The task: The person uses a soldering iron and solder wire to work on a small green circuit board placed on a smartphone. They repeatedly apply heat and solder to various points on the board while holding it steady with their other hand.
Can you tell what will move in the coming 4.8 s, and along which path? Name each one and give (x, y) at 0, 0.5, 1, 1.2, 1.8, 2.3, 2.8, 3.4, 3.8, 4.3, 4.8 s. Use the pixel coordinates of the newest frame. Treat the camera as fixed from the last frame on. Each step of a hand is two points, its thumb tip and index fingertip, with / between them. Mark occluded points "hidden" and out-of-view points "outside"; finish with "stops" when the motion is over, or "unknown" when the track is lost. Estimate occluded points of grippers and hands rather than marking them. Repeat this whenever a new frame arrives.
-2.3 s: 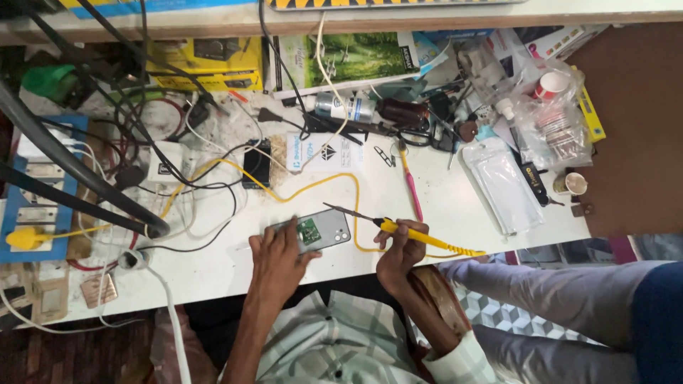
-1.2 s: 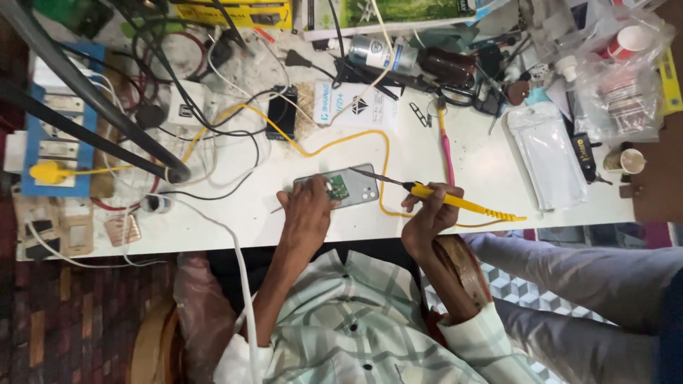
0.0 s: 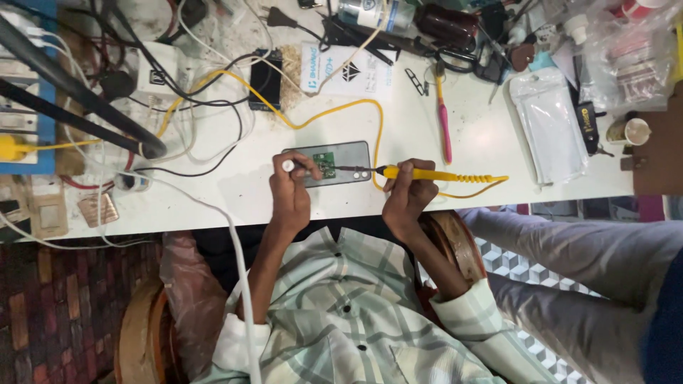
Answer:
yellow soldering iron: (411, 173) (404, 172) (397, 176) (393, 174) (397, 188) (392, 191) (407, 180) (404, 184) (406, 183) (404, 183) (399, 190)
small screwdriver with white cap: (291, 166) (290, 174) (299, 184) (297, 184) (298, 191) (290, 188) (285, 184) (282, 182) (285, 185) stops
left hand: (300, 166)/(305, 159) (298, 173)/(302, 160) (305, 184)/(310, 162) (302, 183)/(306, 162) (303, 192)/(303, 163) (295, 183)/(296, 163) (292, 180)/(294, 163) (292, 178)/(292, 167) (297, 181)/(299, 168) stops
right hand: (408, 164)/(402, 167) (402, 161)/(396, 166) (389, 164)/(390, 169) (380, 161)/(394, 162) (384, 172)/(389, 180) (385, 176)/(389, 187) (410, 168)/(407, 175) (406, 171)/(404, 179) (410, 170)/(408, 178) (406, 170)/(404, 178) (399, 175)/(400, 183)

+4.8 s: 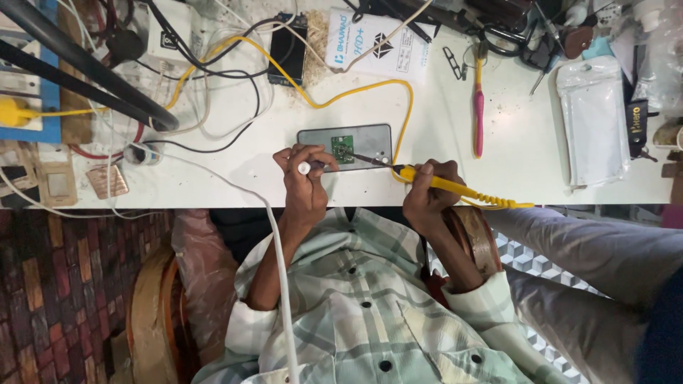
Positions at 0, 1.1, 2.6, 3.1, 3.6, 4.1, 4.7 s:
yellow soldering iron: (426, 179) (400, 167) (445, 190) (457, 175) (465, 195) (578, 210) (513, 166)
left hand: (316, 167)/(322, 147) (321, 171)/(326, 144) (319, 170)/(318, 145) (320, 169)/(318, 147) (319, 170)/(319, 149) (314, 165)/(313, 148) (306, 163)/(305, 152)
right hand: (428, 164)/(427, 172) (375, 149)/(378, 153) (455, 181)/(447, 184) (483, 166)/(468, 168) (459, 200)/(463, 182) (563, 196)/(581, 175) (549, 167)/(512, 160)

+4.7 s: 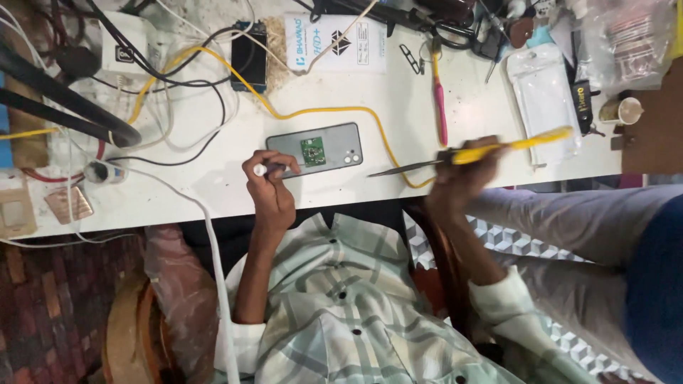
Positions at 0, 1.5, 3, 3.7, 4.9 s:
yellow soldering iron: (475, 154) (409, 140) (403, 141) (403, 144) (380, 128)
left hand: (274, 165)/(272, 154) (282, 173)/(281, 158) (281, 174)/(281, 162) (281, 171)/(281, 163) (250, 165)/(274, 134)
right hand: (507, 152)/(474, 148) (419, 130)/(404, 135) (415, 131)/(401, 137) (414, 130)/(402, 138) (351, 128)/(360, 135)

